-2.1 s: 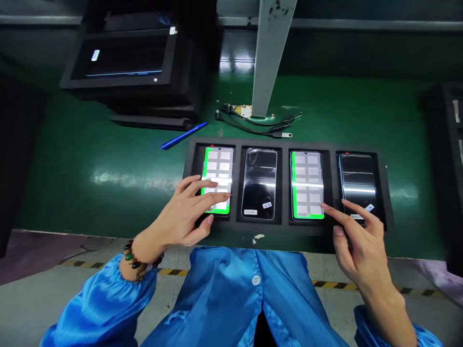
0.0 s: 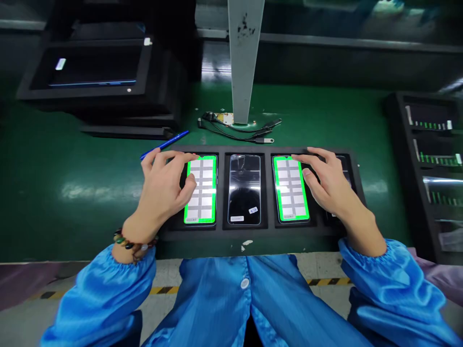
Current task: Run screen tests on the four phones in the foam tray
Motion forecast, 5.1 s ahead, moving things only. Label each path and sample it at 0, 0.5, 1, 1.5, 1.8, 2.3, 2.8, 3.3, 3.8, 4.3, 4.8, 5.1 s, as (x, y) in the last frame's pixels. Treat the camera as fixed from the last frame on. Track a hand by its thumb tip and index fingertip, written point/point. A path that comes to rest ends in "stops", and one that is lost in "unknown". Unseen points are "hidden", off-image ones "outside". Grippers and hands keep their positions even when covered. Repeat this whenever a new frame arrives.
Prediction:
left hand: (193, 174)/(199, 159) (193, 188)/(203, 172) (187, 226)/(202, 208) (184, 235)/(202, 224) (186, 231)/(203, 217) (182, 238)/(201, 223) (175, 230)/(194, 217) (189, 223)/(207, 211) (176, 216)/(189, 200) (196, 211)/(213, 196) (185, 204)/(201, 190) (197, 200)/(211, 188)
right hand: (305, 172)/(293, 159) (300, 185)/(287, 171) (308, 220)/(292, 209) (310, 226)/(295, 212) (299, 186)/(288, 170) (304, 209)/(290, 190) (305, 226)/(290, 206) (322, 230)/(311, 208) (296, 218)/(283, 198) (316, 210)/(302, 195) (309, 202)/(294, 188) (313, 200)/(297, 184)

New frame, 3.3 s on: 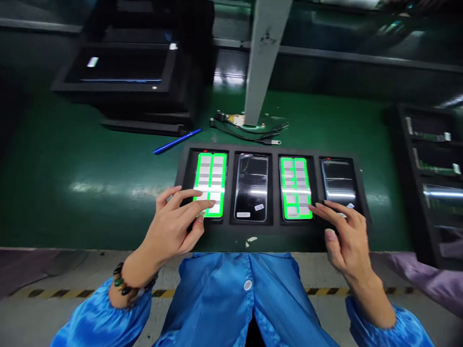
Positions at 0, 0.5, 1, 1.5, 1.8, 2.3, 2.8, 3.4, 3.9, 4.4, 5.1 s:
black foam tray with four phones: (276, 189) (276, 189) (276, 189) (276, 189) (276, 189) (276, 189) (276, 189) (276, 189) (276, 189) (276, 189) (266, 193)
left hand: (197, 216)/(215, 205) (184, 209)/(198, 194) (204, 205)/(221, 191) (194, 198)/(210, 185) (205, 194)/(219, 183) (195, 188)/(209, 175) (194, 184)/(206, 172) (209, 177)/(220, 166) (198, 188)/(210, 176) (190, 186)/(192, 166) (182, 194)/(179, 171)
right hand: (326, 228)/(315, 206) (301, 215)/(289, 195) (320, 208)/(307, 194) (313, 200)/(299, 187) (317, 198)/(302, 183) (315, 192)/(301, 177) (293, 187)/(280, 170) (314, 181)/(300, 166) (310, 189)/(296, 172) (385, 193)/(380, 174) (357, 199)/(352, 179)

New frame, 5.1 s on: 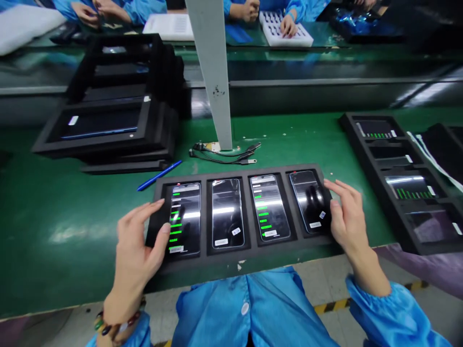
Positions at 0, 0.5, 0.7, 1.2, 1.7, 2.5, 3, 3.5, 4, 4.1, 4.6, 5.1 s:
smartphone with white label: (185, 219) (185, 219) (185, 219) (185, 219) (185, 219) (185, 219) (185, 219) (185, 219) (185, 219) (176, 231) (183, 225) (184, 220)
left hand: (165, 227)/(161, 205) (170, 231)/(177, 209) (168, 230)/(178, 212) (163, 227)/(183, 214) (167, 217)/(178, 200) (159, 216)/(152, 195) (170, 219)/(158, 193) (169, 226)/(184, 216) (177, 199)/(176, 188) (179, 198)/(175, 185) (171, 211)/(164, 193) (167, 222)/(162, 203)
right hand: (329, 203)/(321, 186) (293, 211)/(279, 196) (291, 215)/(276, 204) (289, 219)/(269, 208) (287, 217)/(270, 204) (289, 215)/(274, 202) (289, 212)/(275, 196) (288, 213)/(275, 200) (260, 190)/(260, 168) (255, 190)/(253, 167) (264, 189)/(256, 170) (264, 200)/(262, 178)

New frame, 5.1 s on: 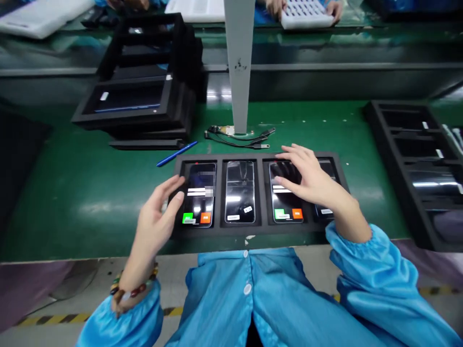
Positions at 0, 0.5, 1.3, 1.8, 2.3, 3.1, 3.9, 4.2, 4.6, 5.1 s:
left hand: (183, 192)/(178, 177) (191, 210)/(180, 182) (184, 202)/(179, 179) (182, 203)/(192, 194) (180, 206)/(193, 195) (210, 193)/(203, 162) (209, 176)/(202, 153) (208, 173)/(204, 152) (207, 173)/(204, 155) (198, 173)/(181, 148)
right hand: (275, 182)/(274, 161) (295, 200)/(296, 177) (301, 205)/(289, 193) (302, 206)/(291, 194) (302, 201)/(292, 189) (276, 198)/(280, 181) (278, 183)/(284, 169) (281, 187)/(282, 178) (284, 188)/(282, 176) (299, 194)/(306, 171)

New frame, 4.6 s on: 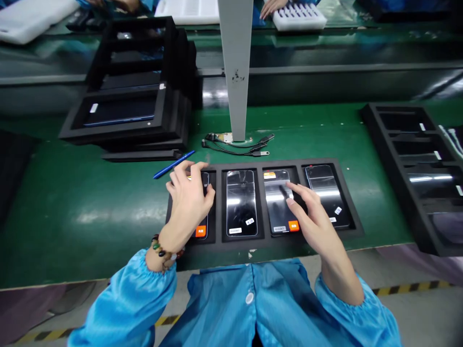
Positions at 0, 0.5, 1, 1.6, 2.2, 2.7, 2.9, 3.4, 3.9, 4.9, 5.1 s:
left hand: (207, 185)/(203, 167) (198, 187)/(180, 162) (208, 188)/(203, 164) (176, 203)/(176, 189) (167, 210)/(182, 202) (163, 213)/(182, 204) (174, 213)/(191, 206) (172, 211)/(186, 196) (188, 219)/(172, 186) (175, 204)/(170, 185) (175, 207)/(168, 184)
right hand: (287, 200)/(285, 185) (303, 206)/(309, 181) (299, 211)/(298, 192) (299, 216)/(291, 202) (299, 223)/(285, 215) (297, 217)/(286, 205) (301, 219)/(289, 207) (302, 220)/(287, 210) (304, 220)/(291, 207) (302, 214)/(299, 204) (302, 214)/(298, 203)

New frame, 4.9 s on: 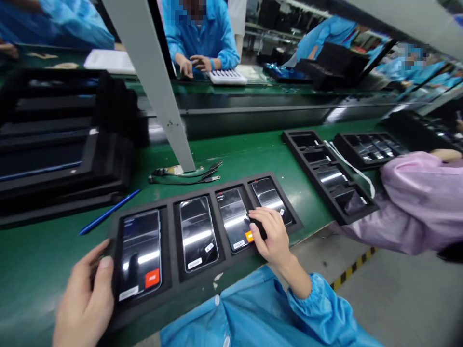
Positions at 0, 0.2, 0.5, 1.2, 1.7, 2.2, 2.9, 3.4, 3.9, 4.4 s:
left hand: (113, 261)/(106, 237) (114, 265)/(103, 238) (118, 257)/(110, 239) (119, 257)/(128, 237) (118, 258)/(128, 231) (120, 256)/(128, 229) (121, 254)/(134, 234) (127, 268)/(146, 257) (135, 268)/(153, 247) (119, 285)/(142, 266)
right hand: (254, 225)/(249, 217) (253, 225)/(249, 217) (249, 224)/(248, 207) (252, 219)/(250, 202) (253, 212)/(246, 200) (252, 210)/(245, 196) (255, 217)/(243, 210) (256, 220)/(244, 215) stops

